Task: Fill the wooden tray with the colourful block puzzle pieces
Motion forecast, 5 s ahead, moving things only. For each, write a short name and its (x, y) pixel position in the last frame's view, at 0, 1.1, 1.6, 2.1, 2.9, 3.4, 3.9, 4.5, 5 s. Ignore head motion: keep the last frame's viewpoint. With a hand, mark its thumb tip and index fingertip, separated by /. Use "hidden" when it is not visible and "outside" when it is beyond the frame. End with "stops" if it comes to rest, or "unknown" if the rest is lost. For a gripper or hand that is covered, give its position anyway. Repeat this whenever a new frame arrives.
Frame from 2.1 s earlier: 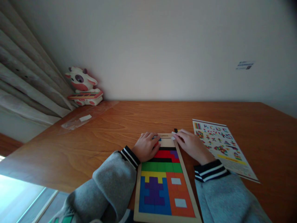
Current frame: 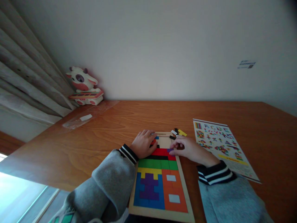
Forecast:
long black bar piece: (174, 138) (176, 139) (176, 139) (174, 138) (173, 145) (172, 149) stops
small purple puzzle piece: (171, 150) (182, 133) hidden hidden hidden (189, 137) stops
right hand: (169, 153)/(171, 150) (181, 131)/(182, 132) (186, 132)/(186, 133) (175, 139)/(175, 139) (172, 144)/(170, 139) (170, 147)/(170, 142) (176, 134)/(177, 133) (180, 134)/(177, 129) (178, 136)/(175, 134)

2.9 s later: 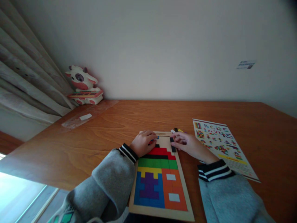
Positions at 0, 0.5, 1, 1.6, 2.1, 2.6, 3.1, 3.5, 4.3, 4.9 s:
short black puzzle piece: (176, 129) (176, 129) (176, 129) (176, 129) (178, 132) (179, 135) (168, 142) (168, 144) stops
small purple puzzle piece: hidden (190, 136) (190, 136) (190, 136) (190, 136) (190, 136) (190, 136) (190, 136) (192, 135) (168, 139)
right hand: (172, 143)/(170, 138) (170, 147)/(170, 142) (176, 134)/(177, 132) (180, 134)/(177, 129) (178, 136)/(175, 134) (177, 138)/(178, 127) (167, 147)/(164, 144) (167, 144)/(167, 138) (189, 137)/(191, 137) (169, 137)/(167, 137)

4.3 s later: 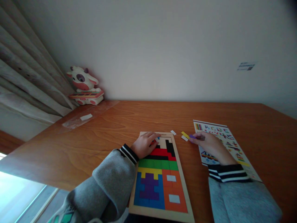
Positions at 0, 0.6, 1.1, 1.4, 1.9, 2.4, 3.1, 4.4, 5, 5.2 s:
yellow puzzle piece: (185, 134) (184, 133) (184, 133) (184, 132) (185, 135) (183, 134) (163, 138) (159, 143) stops
small purple puzzle piece: (193, 136) (169, 139) stops
left hand: (157, 142)/(162, 136) (157, 142)/(162, 137) (156, 139)/(160, 136) (153, 137)/(158, 135) stops
right hand: (190, 138)/(192, 138) (170, 137)/(168, 137) (172, 135)/(170, 136) (184, 133)/(184, 133) (181, 136)/(184, 135) (179, 134)/(182, 134) (166, 140)/(161, 138) (165, 144)/(158, 137) stops

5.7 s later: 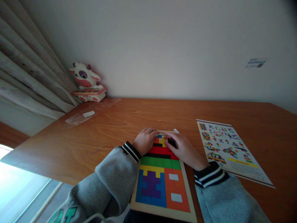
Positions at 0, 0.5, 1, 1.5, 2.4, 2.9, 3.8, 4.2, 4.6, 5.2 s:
yellow puzzle piece: (162, 141) (162, 141) (162, 141) (163, 141) (172, 133) (172, 129) (178, 128) (175, 129) (158, 126) (154, 125)
left hand: (156, 136)/(159, 134) (156, 135)/(160, 134) (153, 134)/(158, 132) (153, 135)/(158, 132) (153, 135)/(158, 133) (153, 135)/(158, 133) (160, 138)/(163, 134) (161, 134)/(161, 132) (154, 124)/(157, 127) (154, 126)/(154, 125)
right hand: (167, 143)/(163, 133) (166, 141)/(162, 137) (166, 142)/(162, 138) (165, 142)/(163, 137) (176, 131)/(175, 127) (176, 130)/(176, 128) (183, 127)/(184, 124) (178, 130)/(178, 126) (162, 127)/(161, 125) (161, 137)/(159, 134)

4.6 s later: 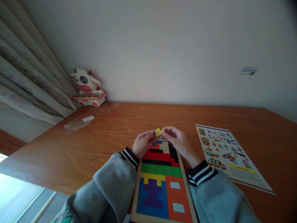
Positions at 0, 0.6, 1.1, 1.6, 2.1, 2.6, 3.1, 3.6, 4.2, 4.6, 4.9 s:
small blue puzzle piece: (159, 142) (159, 142) (157, 142) (161, 138) (158, 135) (160, 135) (162, 135) (160, 143) (166, 138) (163, 139) (162, 141)
left hand: (155, 130)/(158, 132) (155, 132)/(155, 131) (156, 133)/(156, 132) (158, 135)/(159, 134) (156, 132)/(156, 132) (157, 133)/(157, 132) (154, 131)/(154, 133) (152, 134)/(152, 135) stops
right hand: (162, 133)/(162, 131) (162, 143)/(160, 140) (161, 141)/(159, 144) (166, 136)/(164, 138) (160, 142)/(160, 141) (162, 140)/(159, 137) (167, 135)/(165, 135) (162, 142)/(160, 142) (166, 139)/(165, 135) (160, 148)/(154, 142) (157, 150)/(153, 143)

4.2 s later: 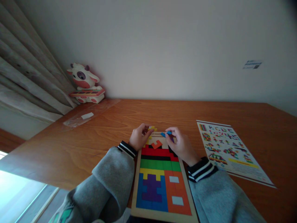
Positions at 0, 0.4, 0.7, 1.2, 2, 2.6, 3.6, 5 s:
yellow puzzle piece: (153, 128) (153, 128) (153, 129) (153, 130) (156, 140) (161, 137) (164, 143) (163, 144)
small blue puzzle piece: (166, 134) (164, 135) (163, 137) (163, 137) (181, 131) (171, 134) stops
small orange puzzle piece: (156, 145) (156, 145) (156, 146) (158, 145) (174, 131) hidden (175, 132) (175, 132)
left hand: (153, 130)/(151, 129) (153, 130)/(151, 129) (153, 130)/(152, 130) (154, 132)/(151, 131) (159, 143)/(159, 141) (161, 141)/(155, 138) (161, 143)/(163, 142) (160, 141)/(161, 141)
right hand: (167, 135)/(166, 131) (161, 144)/(155, 137) (158, 145)/(154, 139) (158, 145)/(154, 139) (177, 130)/(176, 130) (165, 139)/(162, 136) (166, 138)/(163, 139) (164, 141)/(164, 137)

